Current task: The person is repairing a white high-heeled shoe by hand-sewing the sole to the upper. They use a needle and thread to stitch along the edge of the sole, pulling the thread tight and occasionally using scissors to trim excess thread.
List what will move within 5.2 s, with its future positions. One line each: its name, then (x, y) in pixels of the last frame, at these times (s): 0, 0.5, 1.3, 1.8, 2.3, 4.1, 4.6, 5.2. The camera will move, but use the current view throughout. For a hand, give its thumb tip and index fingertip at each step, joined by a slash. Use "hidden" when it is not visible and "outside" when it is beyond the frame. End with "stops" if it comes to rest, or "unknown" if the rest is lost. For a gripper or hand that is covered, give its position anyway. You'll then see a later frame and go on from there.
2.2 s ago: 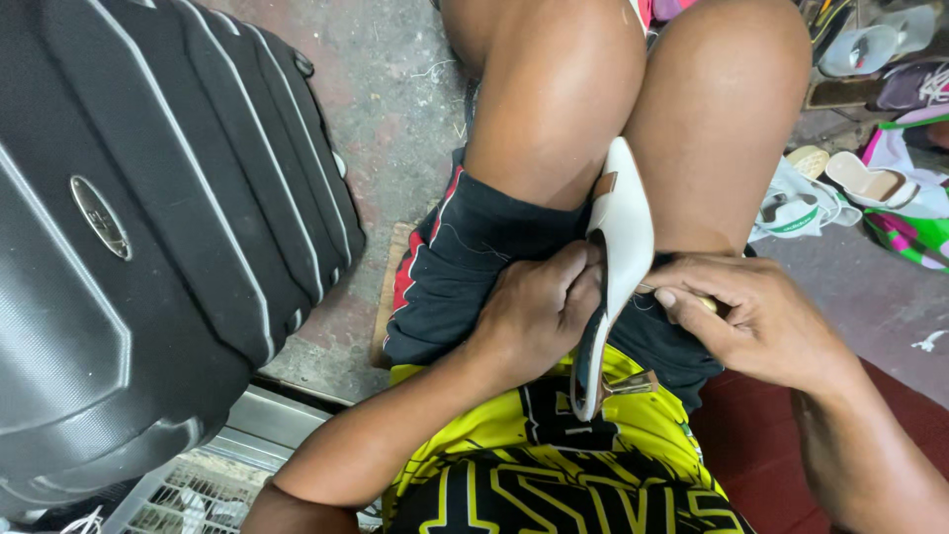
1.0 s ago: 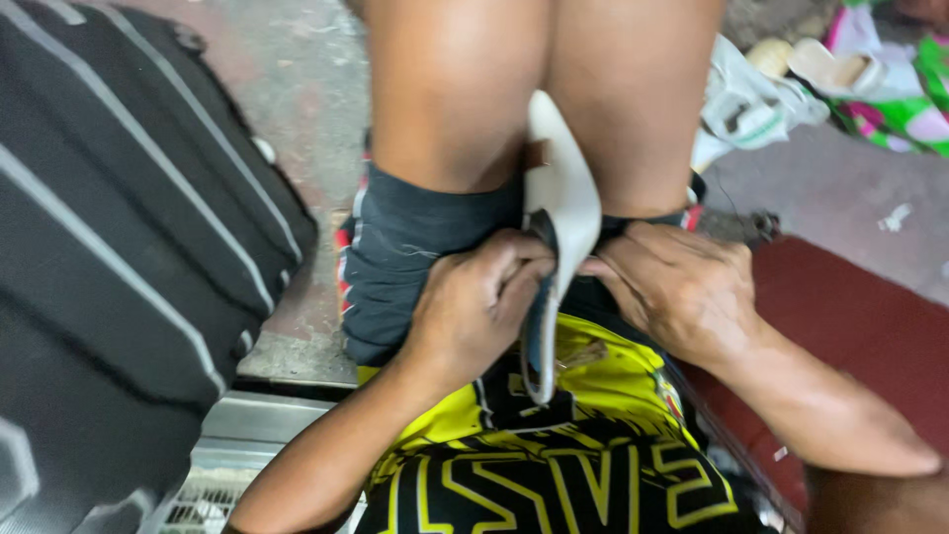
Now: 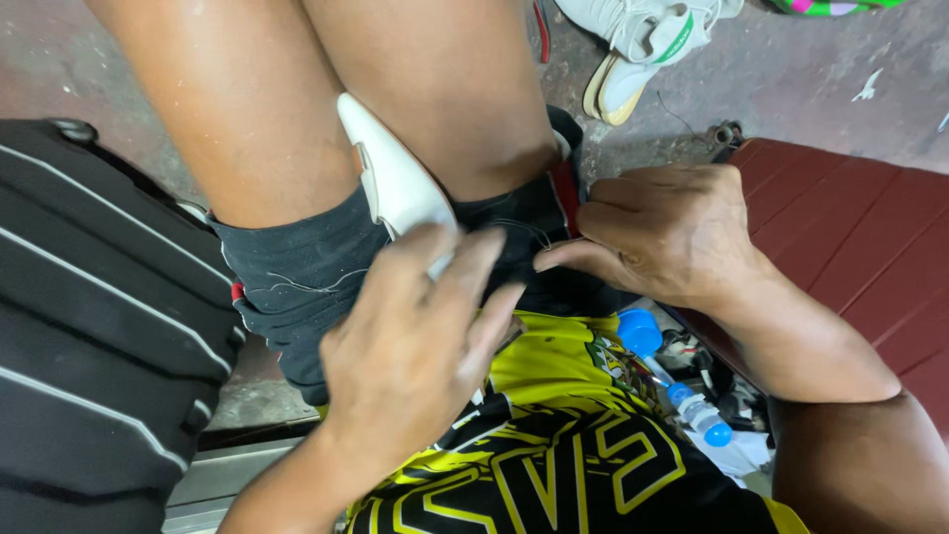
white high-heeled shoe: (415, 212) (411, 195) (397, 189) (409, 231) (404, 222) (422, 208) (429, 230) (426, 227)
sewing awl with brass handle: hidden hidden hidden hidden (643, 326) hidden (605, 234) (510, 253)
thin sewing thread: (531, 231) (532, 235) (490, 256) (515, 282) (509, 306) (489, 273) (499, 238) (341, 283)
left hand: (506, 292)/(482, 232) (502, 251)/(500, 222) (467, 253)/(463, 236) (472, 299)/(461, 207) (478, 298)/(451, 221) (529, 325)/(460, 180) (375, 266)/(375, 234) (205, 284)/(201, 351)
right hand: (544, 267)/(617, 239) (550, 265)/(621, 236) (491, 298)/(495, 236) (590, 298)/(589, 294) (551, 348)/(568, 334) (763, 86)/outside (615, 225)/(573, 179) (443, 314)/(463, 204)

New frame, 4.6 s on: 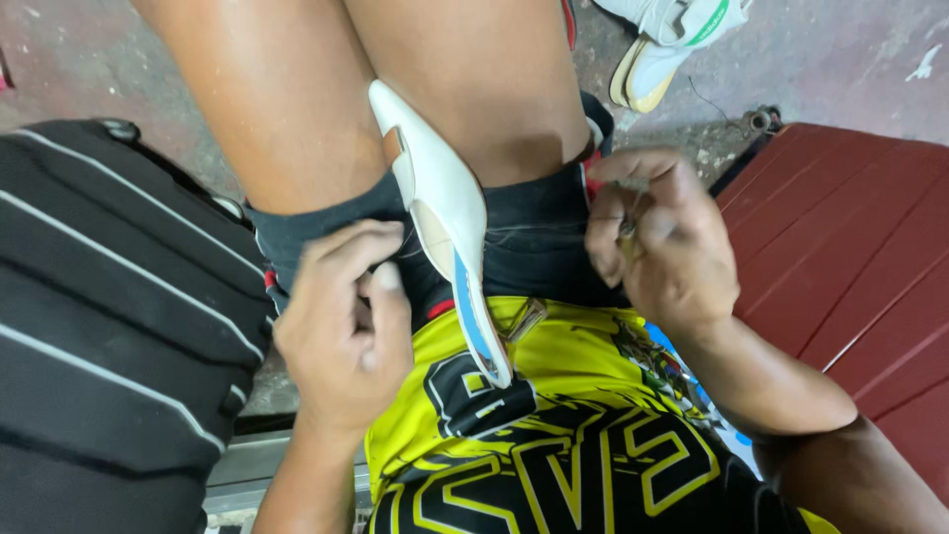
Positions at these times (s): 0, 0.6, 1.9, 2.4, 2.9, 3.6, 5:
white high-heeled shoe: (451, 223) (448, 219) (444, 213) (438, 210) (445, 216) (389, 267) (435, 232)
sewing awl with brass handle: (627, 227) (531, 246) (602, 230) (591, 227) (579, 224) (424, 283) (552, 229)
thin sewing thread: (519, 230) (365, 274) (491, 205) (493, 204) (492, 229) hidden hidden
left hand: (398, 257)/(398, 226) (238, 273)/(235, 337) (449, 262)/(420, 250) (446, 261)/(388, 278) (472, 262)/(448, 229) (374, 309)/(373, 253) (433, 278)/(426, 243)
right hand: (637, 218)/(595, 171) (463, 305)/(484, 197) (591, 211)/(581, 232) (529, 199)/(545, 233) (590, 177)/(546, 204) (480, 285)/(445, 266) (524, 235)/(484, 217)

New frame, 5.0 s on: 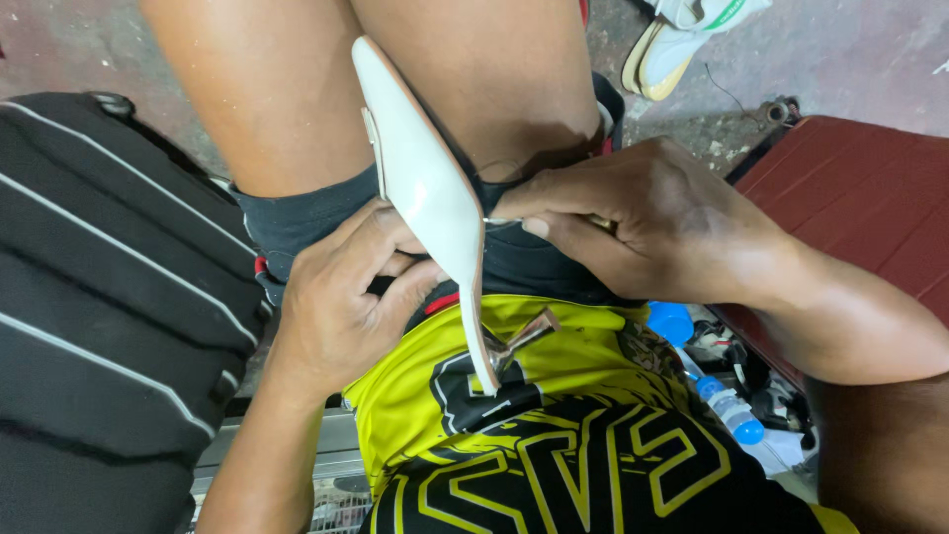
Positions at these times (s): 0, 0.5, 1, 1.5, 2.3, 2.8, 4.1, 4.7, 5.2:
white high-heeled shoe: (443, 220) (420, 243) (428, 228) (421, 222) (414, 223) (414, 226) (414, 230) (417, 233) (445, 223)
sewing awl with brass handle: (571, 220) (479, 251) (490, 239) (467, 238) (462, 245) (463, 246) (457, 249) hidden hidden
left hand: (440, 269)/(433, 231) (424, 303)/(405, 268) (438, 326)/(421, 221) (430, 312)/(412, 230) (427, 313)/(408, 231) (428, 315)/(406, 236) (425, 317)/(406, 234) (430, 314)/(407, 240) (383, 330)/(370, 288)
right hand: (539, 226)/(496, 205) (525, 257)/(486, 238) (525, 248)/(489, 230) (508, 250)/(469, 233) (504, 250)/(463, 236) (488, 252)/(472, 251) (488, 242)/(457, 245) (459, 253)/(470, 251) (510, 245)/(500, 236)

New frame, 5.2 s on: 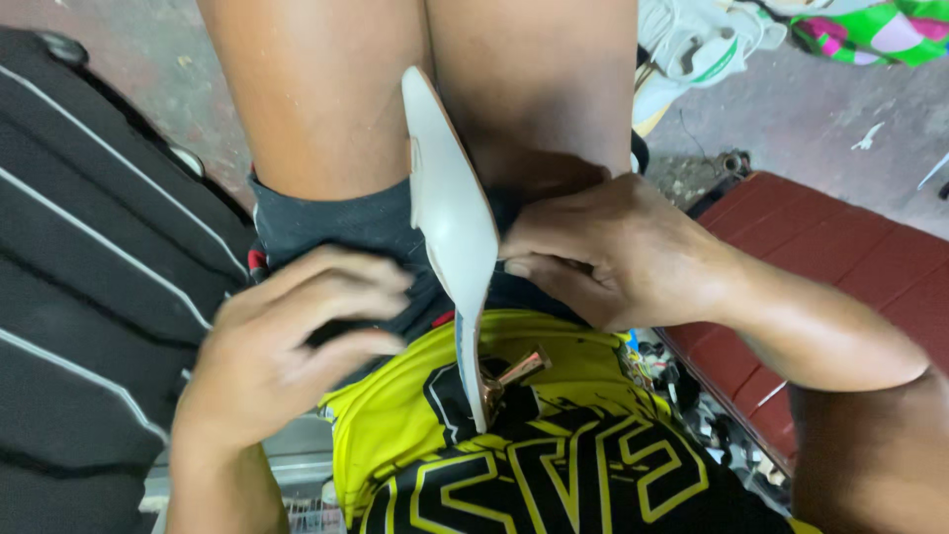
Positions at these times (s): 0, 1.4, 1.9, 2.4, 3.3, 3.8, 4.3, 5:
white high-heeled shoe: (463, 240) (465, 222) (473, 225) (493, 212) (469, 215) (473, 219) (477, 226) (479, 224)
sewing awl with brass handle: hidden (514, 235) (517, 239) (536, 232) (529, 241) (525, 245) (548, 254) (557, 254)
left hand: (395, 348)/(387, 305) (451, 249)/(453, 235) (457, 257)/(461, 246) (477, 249)/(478, 238) (503, 247)/(511, 212) (502, 257)/(501, 237) (506, 256)/(515, 236) (509, 255)/(517, 235)
right hand: (526, 269)/(519, 259) (534, 245)/(519, 226) (515, 254)/(555, 249) (526, 241)/(590, 241) (551, 254)/(541, 233) (564, 266)/(551, 241) (561, 239)/(558, 294) (577, 245)/(577, 296)

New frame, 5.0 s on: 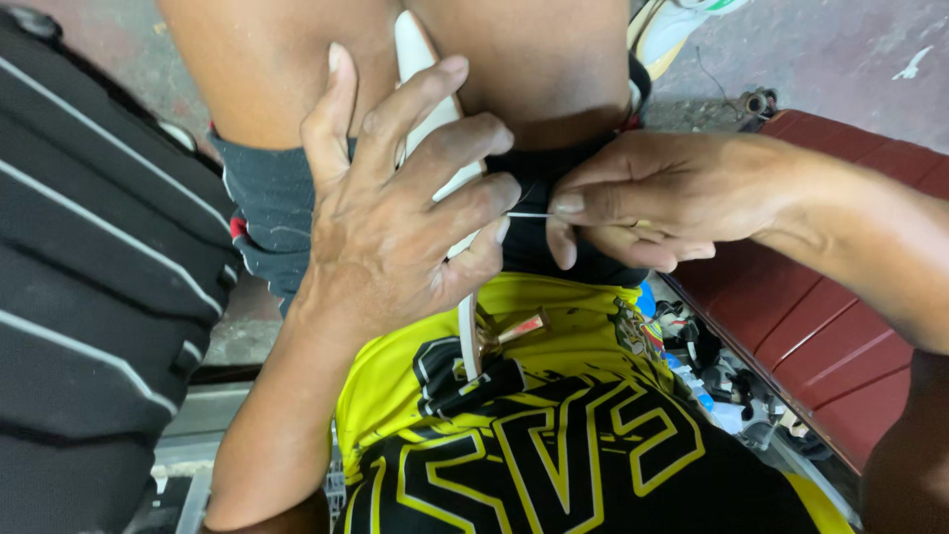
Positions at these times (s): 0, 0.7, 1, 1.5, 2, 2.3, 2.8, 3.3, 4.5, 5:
white high-heeled shoe: (457, 185) (439, 197) (470, 202) (454, 103) (474, 192) (443, 182) (467, 206) (479, 208) (426, 194) (437, 200)
sewing awl with brass handle: (549, 217) (671, 176) (638, 200) (572, 227) (555, 233) (625, 249) hidden hidden (516, 222) (510, 223)
thin sewing thread: hidden (512, 196) (525, 198) (568, 191) (493, 226) (516, 249) (540, 165) (500, 200) (328, 246) (512, 231)
left hand: (491, 219)/(498, 196) (481, 223)/(476, 190) (491, 258)/(480, 174) (551, 203)/(552, 178) (440, 254)/(462, 208) (514, 275)/(527, 161) (524, 291)/(463, 119) (526, 271)/(474, 102) (213, 250)/(204, 317) (405, 233)/(372, 226)
right hand: (570, 205)/(572, 261) (643, 198)/(621, 188) (632, 222)/(619, 204) (600, 241)/(594, 223) (518, 252)/(519, 224) (565, 271)/(568, 251) unknown

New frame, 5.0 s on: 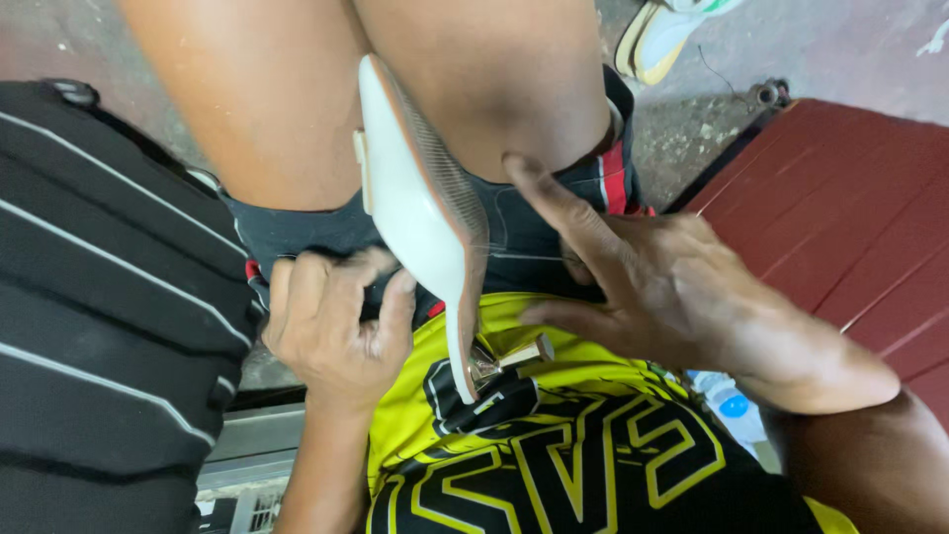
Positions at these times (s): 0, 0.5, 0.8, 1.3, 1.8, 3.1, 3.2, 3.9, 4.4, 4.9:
white high-heeled shoe: (439, 230) (439, 234) (441, 238) (436, 236) (430, 237) (392, 253) (396, 254) (392, 238) (414, 215) (418, 212)
sewing awl with brass handle: (509, 248) (504, 249) (627, 203) (563, 160) (560, 198) (466, 287) (417, 294) (428, 271) (468, 226) (479, 229)
thin sewing thread: (512, 255) (401, 291) (510, 241) (492, 247) (513, 184) hidden hidden hidden hidden hidden
left hand: (411, 264)/(379, 260) (357, 284)/(342, 324) (413, 264)/(386, 253) (428, 261)/(365, 292) (458, 296)/(429, 258) (379, 336)/(365, 266) (381, 338)/(364, 271) (417, 308)/(389, 276) (449, 273)/(417, 242) (448, 270)/(419, 243)
right hand: (524, 327)/(510, 150) (492, 276)/(522, 249) (571, 235)/(580, 245) (535, 181)/(555, 218) (571, 185)/(521, 198) (533, 289)/(487, 278) (509, 293)/(464, 274) (513, 286)/(451, 262) (527, 240)/(479, 212) (521, 232)/(469, 211)

